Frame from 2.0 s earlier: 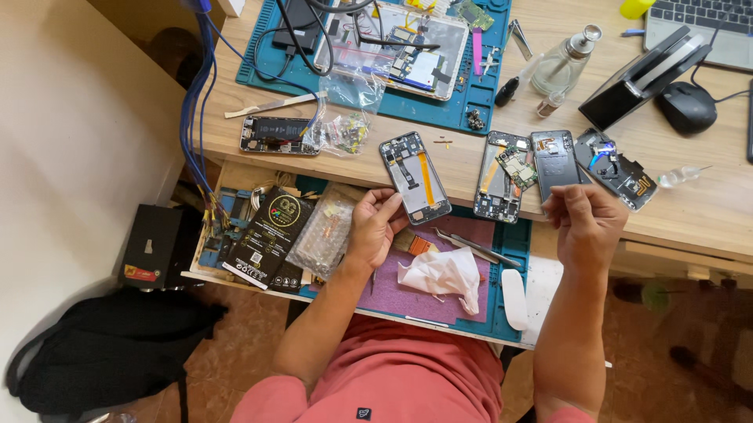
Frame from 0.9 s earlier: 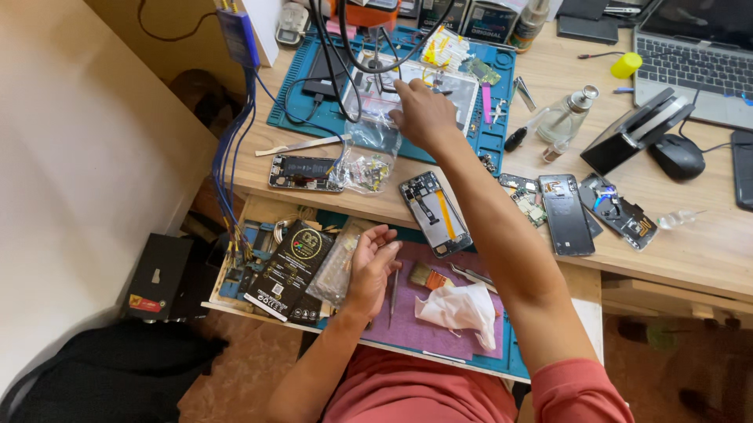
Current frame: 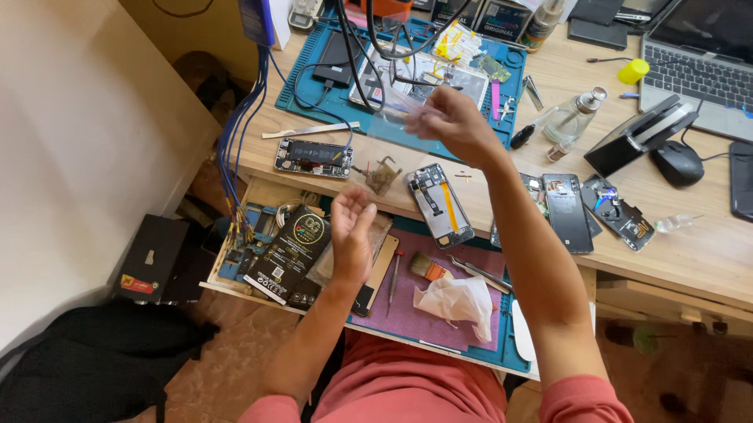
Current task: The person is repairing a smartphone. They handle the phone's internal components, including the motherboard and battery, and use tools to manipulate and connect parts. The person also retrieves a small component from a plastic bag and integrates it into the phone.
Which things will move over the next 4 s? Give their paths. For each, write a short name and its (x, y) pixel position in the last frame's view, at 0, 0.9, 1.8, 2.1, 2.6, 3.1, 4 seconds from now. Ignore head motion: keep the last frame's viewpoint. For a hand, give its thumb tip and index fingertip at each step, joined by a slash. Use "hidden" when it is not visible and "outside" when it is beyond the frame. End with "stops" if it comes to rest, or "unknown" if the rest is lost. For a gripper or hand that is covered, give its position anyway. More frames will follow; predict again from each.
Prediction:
clear zip bag with circuit parts: (391, 150) (549, 198) (540, 208) (545, 205) (548, 240) (552, 239) (431, 141)
left hand: (373, 206)/(354, 188) (500, 212)/(494, 207) (493, 216)/(489, 205) (490, 214)/(480, 206) (486, 218)/(485, 223) (496, 223)/(490, 197) (391, 184)/(365, 167)
right hand: (422, 118)/(422, 114) (594, 204)/(625, 187) (592, 207)/(612, 201) (595, 211)/(611, 201) (601, 232)/(606, 238) (601, 224)/(608, 236) (602, 224)/(608, 212)

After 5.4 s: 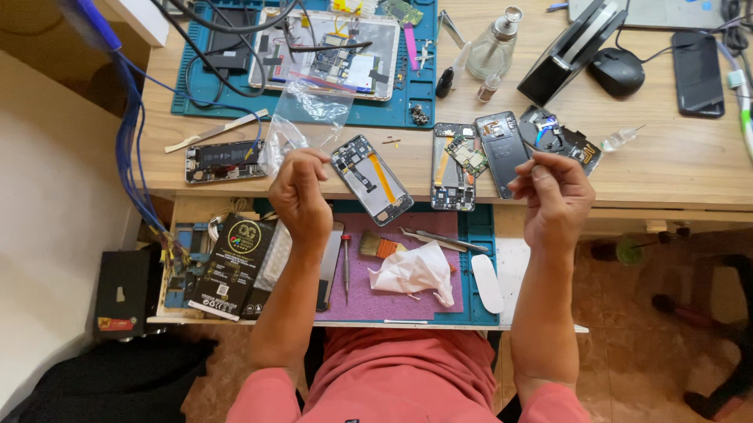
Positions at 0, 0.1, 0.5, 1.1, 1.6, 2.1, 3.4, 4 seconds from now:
left hand: (305, 158)/(326, 187) (322, 158)/(340, 188) (310, 155)/(312, 156) (318, 163)/(313, 154) (341, 170)/(343, 167) (349, 171)/(349, 169) stops
right hand: (540, 168)/(540, 158) (524, 175)/(523, 164) (462, 215)/(455, 212) (427, 216)/(430, 218) (471, 206)/(486, 204) (463, 209)/(481, 205) (502, 197)/(514, 198) (499, 189)/(542, 168)

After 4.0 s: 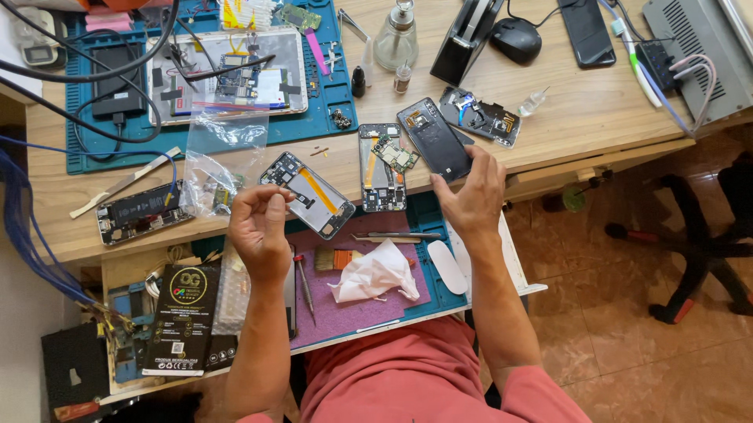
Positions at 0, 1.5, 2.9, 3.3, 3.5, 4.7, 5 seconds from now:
left hand: (277, 198)/(277, 192) (235, 208)/(262, 239) (253, 201)/(273, 235) (263, 197)/(281, 231) (265, 198)/(283, 230) stops
right hand: (434, 178)/(468, 149) (442, 166)/(459, 153) (503, 152)/(507, 142) (499, 144)/(494, 136) (499, 144)/(494, 138) (489, 151)/(518, 108) (491, 152)/(533, 105)

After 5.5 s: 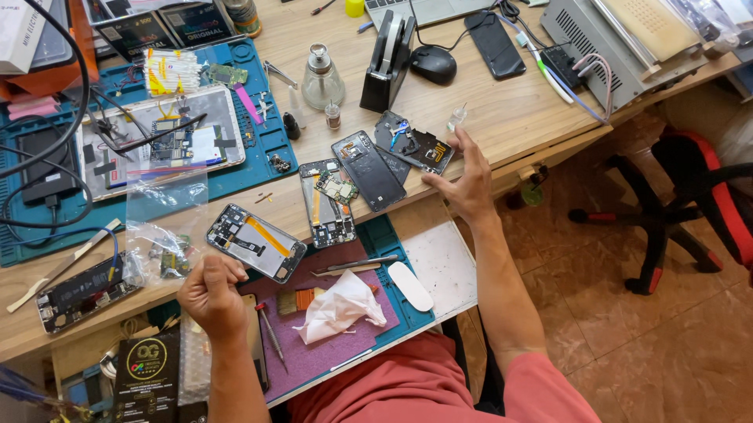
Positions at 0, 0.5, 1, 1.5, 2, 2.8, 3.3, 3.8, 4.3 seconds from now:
black phone inner cover with blue tape: (415, 143) (415, 143) (408, 147) (406, 147) (405, 146) (399, 143) (394, 137) stops
right hand: (421, 177)/(457, 126) (419, 179)/(447, 132) (416, 178)/(428, 155) (408, 175)/(428, 143) (409, 176)/(428, 141) (414, 150)/(421, 147) (409, 140)/(414, 141) (410, 136)/(414, 136) (411, 131)/(414, 132)

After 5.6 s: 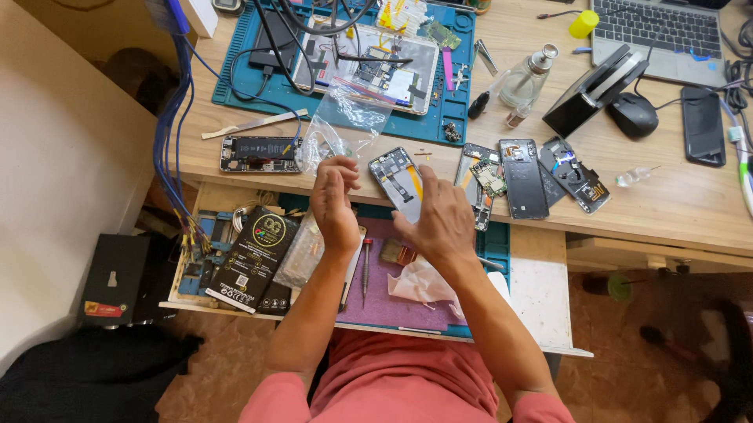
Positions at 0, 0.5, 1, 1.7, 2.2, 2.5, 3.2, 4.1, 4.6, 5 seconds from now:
open phone chassis with orange and black flex cables: (399, 183) (455, 201) (455, 214) (469, 215) (468, 231) (487, 214) (522, 180) stops
left hand: (331, 172)/(355, 181) (401, 189)/(424, 165) (443, 190)/(481, 184) (464, 176)/(509, 185) (468, 181)/(507, 196) (494, 156)/(532, 174) (556, 109)/(579, 146) (556, 110)/(577, 152) (558, 110)/(575, 156) (559, 115)/(573, 165)
right hand: (398, 214)/(424, 167) (449, 229)/(494, 183) (444, 235)/(488, 204) (463, 229)/(505, 208) (506, 208)/(513, 182) (518, 163)/(515, 151) (575, 107)/(566, 103) (574, 107)/(559, 106) (571, 116)/(557, 113) (576, 119)/(561, 112)

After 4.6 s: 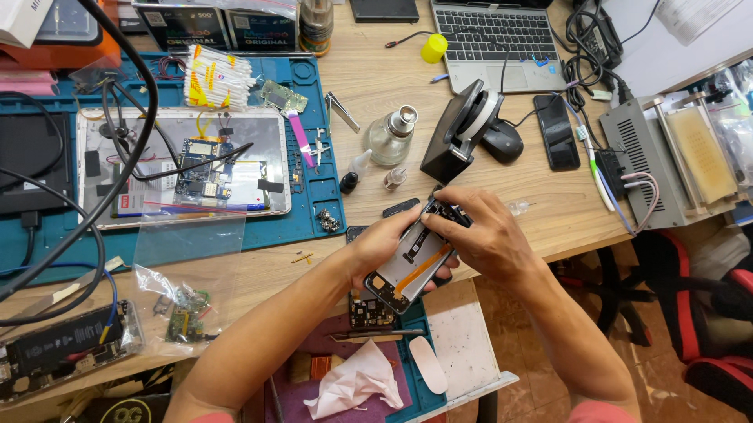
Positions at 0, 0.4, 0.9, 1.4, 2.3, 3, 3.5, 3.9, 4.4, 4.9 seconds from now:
left hand: (429, 207)/(458, 248) (431, 212)/(458, 257) (433, 212)/(458, 254) (425, 214)/(443, 239) (419, 212)/(447, 222) stops
right hand: (443, 222)/(428, 221) (449, 230)/(432, 226) (444, 224)/(441, 216) (433, 223)/(434, 220) (426, 225)/(430, 219) stops

